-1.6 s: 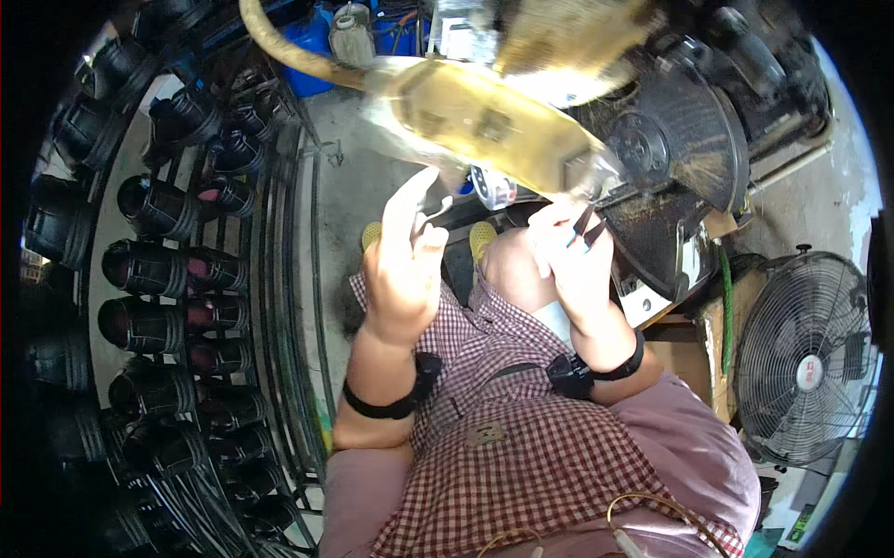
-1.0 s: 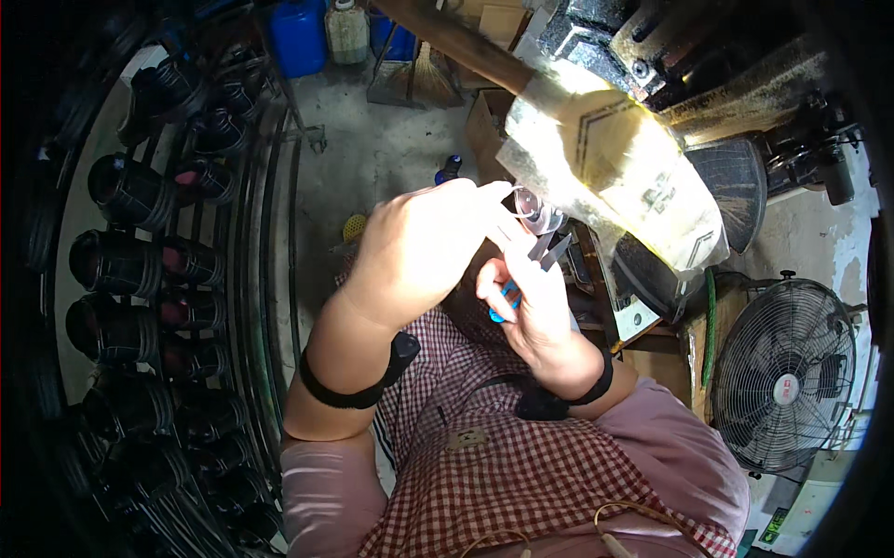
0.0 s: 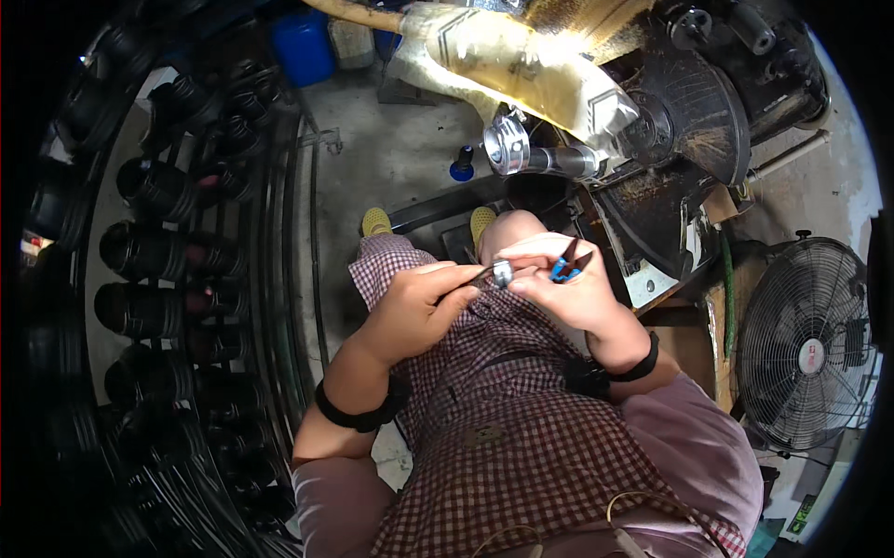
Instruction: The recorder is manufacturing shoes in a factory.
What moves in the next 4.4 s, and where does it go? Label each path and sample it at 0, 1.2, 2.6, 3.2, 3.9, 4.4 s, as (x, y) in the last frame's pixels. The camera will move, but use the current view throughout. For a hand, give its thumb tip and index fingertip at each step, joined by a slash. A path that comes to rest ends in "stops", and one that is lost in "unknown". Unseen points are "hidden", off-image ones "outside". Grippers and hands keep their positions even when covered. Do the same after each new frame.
blue-handled thread snips: (566, 265) (576, 228) (557, 233) (595, 254) (717, 325) (724, 325)
long metal tweezers: (467, 283) hidden (525, 155) (502, 280) (638, 315) (653, 303)
round metal bobbin case: (501, 273) (540, 241) hidden (558, 260) (683, 314) (695, 313)
left hand: (471, 292)/(479, 268) (470, 189)/(462, 146) (481, 177)/(482, 160) (520, 284)/(514, 253) (666, 334)/(669, 314) (684, 316)/(690, 301)
right hand: (511, 287)/(505, 251) (538, 248)/(538, 223) (522, 257)/(521, 231) (574, 259)/(556, 239) (690, 331)/(686, 293) (695, 329)/(708, 300)

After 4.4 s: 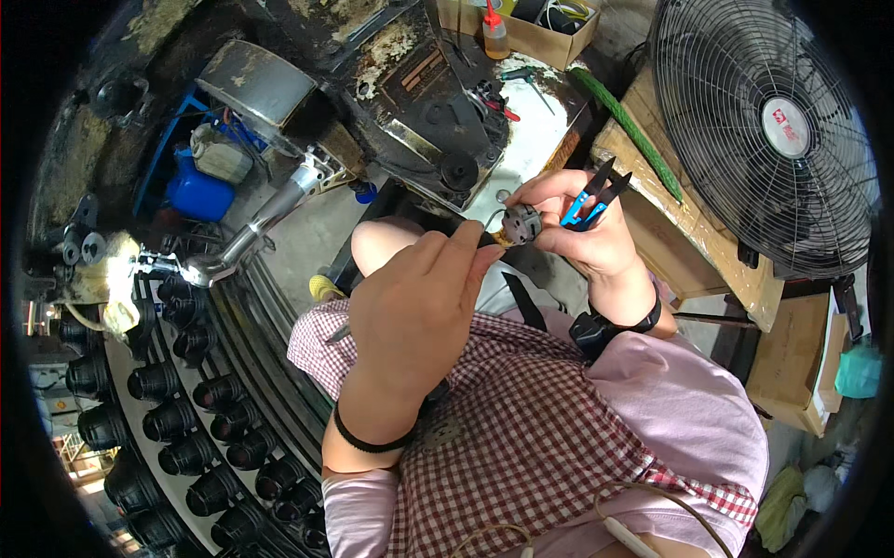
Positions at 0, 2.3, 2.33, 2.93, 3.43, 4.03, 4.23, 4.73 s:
blue-handled thread snips: (590, 204) (498, 83) (496, 86) (545, 37) (561, 172) (479, 214) (489, 211) (533, 150)
long metal tweezers: (454, 254) (434, 95) stops
round metal bobbin case: (521, 223) (506, 186) stops
empty metal bobbin: (503, 197) (503, 197) (503, 197) (503, 197) (503, 197) (503, 197) (503, 197) (539, 92)
left hand: (480, 253)/(471, 229) (362, 287)/(362, 278) (365, 285)/(366, 276) (396, 226)/(394, 205) (523, 168)/(528, 162) (477, 163)/(474, 160) (475, 164)/(474, 161) (470, 163)/(470, 154)
right hand: (538, 245)/(525, 193) (483, 91)/(480, 89) (478, 92)/(475, 92) (517, 28)/(510, 56) (550, 192)/(563, 167) (494, 224)/(491, 206) (495, 220)/(495, 204) (539, 160)/(527, 137)

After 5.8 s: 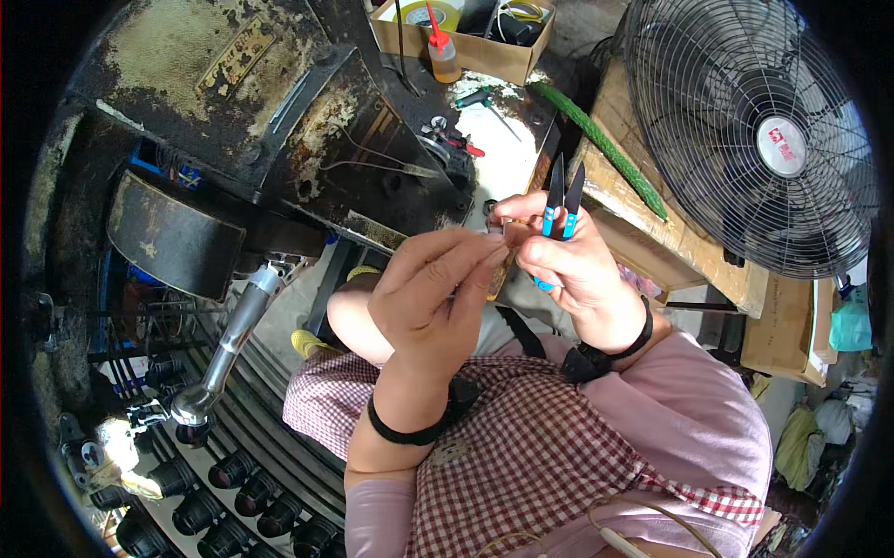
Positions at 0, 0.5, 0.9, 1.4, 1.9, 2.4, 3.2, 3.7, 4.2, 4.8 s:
blue-handled thread snips: (560, 218) (570, 226) (578, 237) (591, 234) (597, 233) (603, 225) (514, 103) (445, 108) (424, 104) (446, 101)
empty metal bobbin: (504, 229) (504, 242) (505, 245) (520, 252) (529, 250) (543, 240) (482, 126) hidden hidden hidden
left hand: (490, 257)/(487, 235) (498, 271)/(496, 250) (500, 274)/(493, 252) (507, 280)/(497, 261) (519, 276)/(517, 264) (484, 222)/(491, 214) (461, 102)/(462, 106) (383, 91)/(377, 90) (379, 98)/(371, 97) (400, 112)/(385, 109)
right hand: (523, 247)/(499, 211) (514, 265)/(499, 215) (503, 282)/(503, 224) (517, 281)/(518, 223) (534, 267)/(528, 223) (546, 251)/(536, 222) (492, 127)/(486, 121) (410, 106)/(402, 102) (393, 101)/(387, 100) (425, 112)/(418, 108)

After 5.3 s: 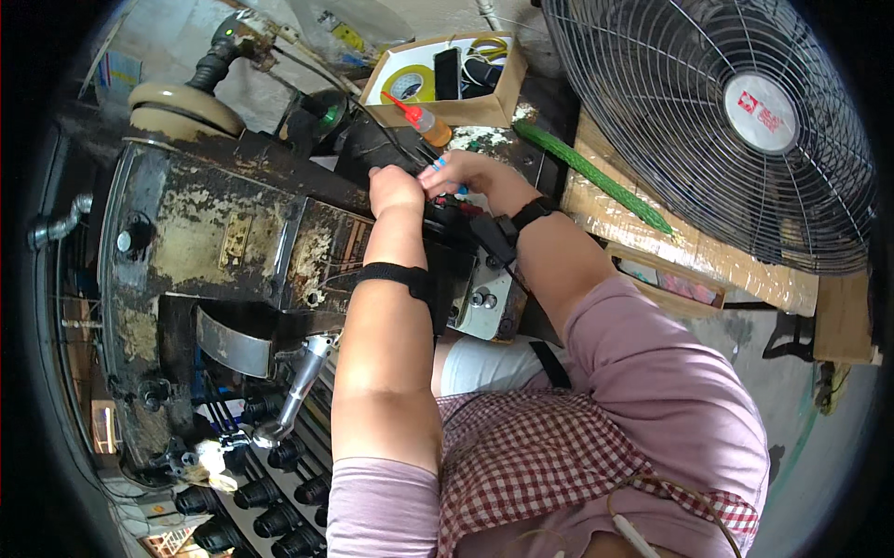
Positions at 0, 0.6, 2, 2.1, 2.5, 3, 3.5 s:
blue-handled thread snips: (440, 166) (437, 152) (447, 166) (448, 166) (463, 176) (509, 224) (513, 288)
round metal bobbin case: (478, 299) (478, 299) (478, 299) (478, 299) (481, 304) (484, 312) (489, 321)
bobbin wound with black thread: hidden hidden hidden hidden (437, 192) (482, 236) (488, 304)
left hand: (404, 182)/(396, 181) (417, 187)/(406, 186) (484, 338)/(481, 321) (485, 328)/(481, 311) (487, 311)/(474, 287) (486, 305)/(480, 293) (494, 322)/(500, 310)
right hand: (419, 187)/(422, 184) (416, 168)/(416, 164) (431, 188)/(446, 190) (429, 188)/(445, 190) (458, 206)/(444, 191) (492, 244)/(489, 234) (496, 309)/(485, 301)

